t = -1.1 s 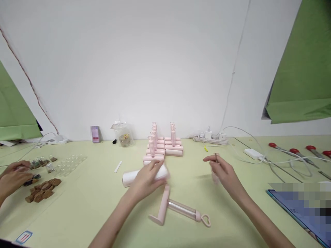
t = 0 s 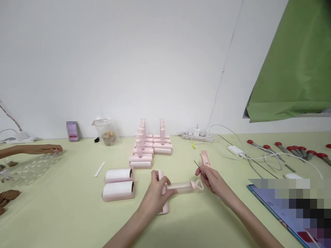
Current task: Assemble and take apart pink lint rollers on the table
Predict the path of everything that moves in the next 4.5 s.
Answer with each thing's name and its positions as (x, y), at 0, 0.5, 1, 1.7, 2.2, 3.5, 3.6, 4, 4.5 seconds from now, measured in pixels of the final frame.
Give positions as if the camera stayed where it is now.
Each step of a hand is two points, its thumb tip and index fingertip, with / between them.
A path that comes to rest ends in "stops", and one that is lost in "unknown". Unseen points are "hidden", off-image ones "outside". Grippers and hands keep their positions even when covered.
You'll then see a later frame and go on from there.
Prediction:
thin metal pry tool: (198, 166) (196, 177) (193, 168) (188, 175) (188, 179) (178, 193) (179, 200) hidden hidden
pink roller frame: (162, 192) (150, 175) (152, 182) (156, 191) (159, 186) (218, 181) stops
clear roller handle tube: (179, 187) (174, 172) (181, 181) (178, 190) (179, 192) (178, 207) (178, 211) (178, 204) (173, 196)
pink heart-loop end cap: (197, 185) (189, 169) (196, 176) (192, 187) (194, 190) (185, 201) (185, 206) (200, 174) (223, 180)
left hand: (174, 191)/(170, 186) (163, 182)/(163, 174) unknown
right hand: (200, 167)/(197, 175) (194, 176)/(197, 186) (193, 167)/(195, 181) (188, 174)/(197, 190) (188, 176)/(199, 195) (180, 190)/(192, 204) (180, 196)/(193, 211) (203, 170)/(206, 186) (224, 175)/(232, 176)

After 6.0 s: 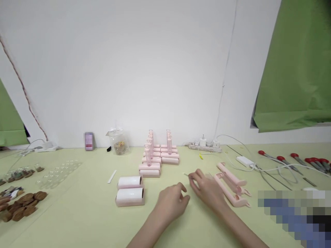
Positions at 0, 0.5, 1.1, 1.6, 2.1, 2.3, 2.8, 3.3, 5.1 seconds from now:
thin metal pry tool: (188, 176) (173, 198) hidden hidden (193, 173) (193, 180) (196, 183) hidden hidden
white lint roll: (130, 196) (130, 196) (130, 196) (128, 187) (122, 185) stops
white lint roll in translucent cover: (130, 182) (130, 182) (129, 180) (128, 178) (126, 175) stops
pink roller frame: (149, 167) (149, 167) (149, 167) (159, 171) (176, 186) (164, 189) (166, 181) (164, 184) (163, 190)
white lint roll: (149, 172) (149, 172) (149, 172) (159, 176) (176, 193) (159, 190) (161, 183) (159, 185) (163, 196)
translucent pink roller cover: (149, 175) (149, 175) (154, 177) (159, 179) (176, 198) (170, 192) (159, 183) (156, 188) (161, 199)
clear roller handle tube: (148, 157) (148, 157) (148, 157) (158, 160) (176, 174) (177, 180) (179, 183) hidden (162, 176)
pink heart-loop end cap: (148, 147) (148, 147) (148, 147) (157, 149) (176, 162) (187, 174) (191, 184) (188, 193) hidden
right hand: (191, 179)/(190, 181) (177, 200)/(174, 200) (159, 177)/(159, 168) (166, 176)/(165, 171) (193, 178)/(194, 187) (193, 183)/(194, 195) (196, 185)/(198, 196) (189, 191)/(189, 188) (212, 185)/(212, 180)

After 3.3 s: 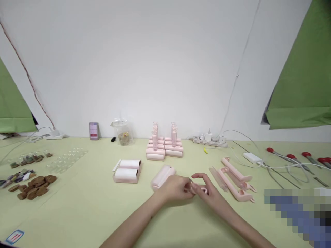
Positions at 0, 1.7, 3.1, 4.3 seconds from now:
pink roller frame: (167, 176) (167, 182) (175, 179) (184, 178)
white lint roll: (162, 177) (166, 187) (167, 180) (177, 182)
translucent pink roller cover: (159, 179) (166, 191) (161, 178) (161, 178)
clear roller handle tube: hidden (165, 168) (191, 175) hidden
left hand: (191, 194)/(187, 187) (176, 168)/(171, 162) (174, 172)/(176, 175) (185, 186)/(181, 182)
right hand: (193, 184)/(192, 181) (215, 179)/(215, 175) (199, 182)/(194, 176) (195, 183)/(188, 171)

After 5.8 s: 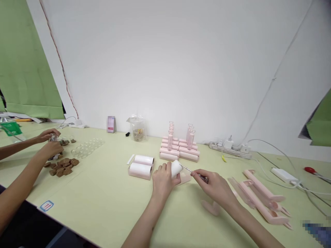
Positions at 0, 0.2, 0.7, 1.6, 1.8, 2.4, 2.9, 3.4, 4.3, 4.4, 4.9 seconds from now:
thin metal pry tool: (189, 171) (189, 171) (189, 174) (187, 153) (197, 149) (239, 130) (225, 189) (220, 190) (213, 190) (217, 185) (229, 167)
pink roller frame: (213, 205) (213, 205) (213, 205) (213, 205) (213, 205) (213, 205) (213, 205) (200, 198) (184, 189) (188, 192) (220, 190)
white lint roll: (175, 169) (174, 169) (174, 171) (180, 158) (182, 163) (181, 174) (133, 182) stops
translucent pink roller cover: (184, 178) (184, 178) (184, 178) (184, 178) (184, 178) (184, 181) (136, 189) (133, 186) stops
clear roller handle tube: hidden hidden (251, 218) (251, 218) (251, 218) (251, 218) (251, 218) (219, 206) (238, 201) (226, 191) (245, 204)
left hand: (174, 174)/(171, 168) (174, 174)/(170, 168) (173, 177)/(170, 170) (186, 163)/(180, 154) (187, 170)/(183, 160) (184, 181)/(180, 168) (128, 187)/(133, 170) (205, 184)/(202, 194) (188, 178)/(189, 185) (191, 178)/(188, 187) (225, 184)/(223, 185)
right hand: (193, 172)/(192, 180) (194, 173)/(193, 182) (194, 176)/(198, 190) (184, 152)/(184, 157) (185, 160)/(189, 167) (236, 130)/(225, 136) (227, 193)/(235, 202) (218, 204)/(213, 200) (227, 207)/(211, 190) (221, 196)/(213, 181) (233, 168)/(231, 170)

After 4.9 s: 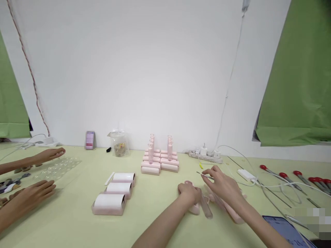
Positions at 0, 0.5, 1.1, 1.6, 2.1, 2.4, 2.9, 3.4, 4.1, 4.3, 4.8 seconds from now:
thin metal pry tool: (203, 175) hidden hidden hidden (207, 178) (194, 183) (204, 179) (213, 175) (184, 179) (167, 183) hidden
pink roller frame with clear handle: (151, 165) (151, 165) (174, 192) (172, 188) (155, 190) (158, 192) (166, 202) (159, 193) (161, 198) (161, 199) (166, 207)
white lint roll: (151, 169) (151, 169) (172, 200) (163, 188) (148, 191) (152, 195) (157, 207) (151, 195) (154, 199) (154, 200) (159, 207)
translucent pink roller cover: (151, 172) (151, 172) (173, 204) (170, 197) (167, 187) stops
pink heart-loop end cap: (151, 146) (151, 146) (178, 169) (215, 187) (185, 175) (190, 184) (199, 198) (216, 182) hidden hidden hidden
right hand: (205, 175)/(204, 177) (154, 168)/(155, 164) (174, 191)/(176, 183) (182, 191)/(179, 183) (208, 179)/(209, 187) (197, 185)/(198, 191) (195, 182)/(202, 199) (220, 178)/(216, 187) (190, 183)/(186, 182) (174, 188)/(167, 185) (183, 193)/(168, 183)

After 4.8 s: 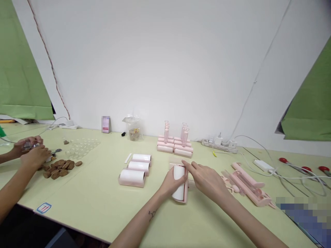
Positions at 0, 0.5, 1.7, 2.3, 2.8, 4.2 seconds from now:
thin metal pry tool: hidden hidden hidden hidden (183, 155) (190, 148)
pink roller frame with clear handle: (185, 183) (184, 181) (183, 187) (182, 188) (185, 191) (185, 191)
white lint roll: (178, 183) (177, 180) (176, 184) (170, 179) (174, 158) (184, 151)
left hand: (189, 174)/(186, 171) (183, 173)/(179, 170) (183, 179)/(180, 175) (176, 173)/(170, 170) (179, 157)/(174, 154) (187, 156)/(184, 147)
right hand: (199, 174)/(185, 165) (190, 172)/(183, 168) (189, 174)/(184, 174) (179, 173)/(181, 173) (187, 155)/(184, 160) (190, 147)/(186, 150)

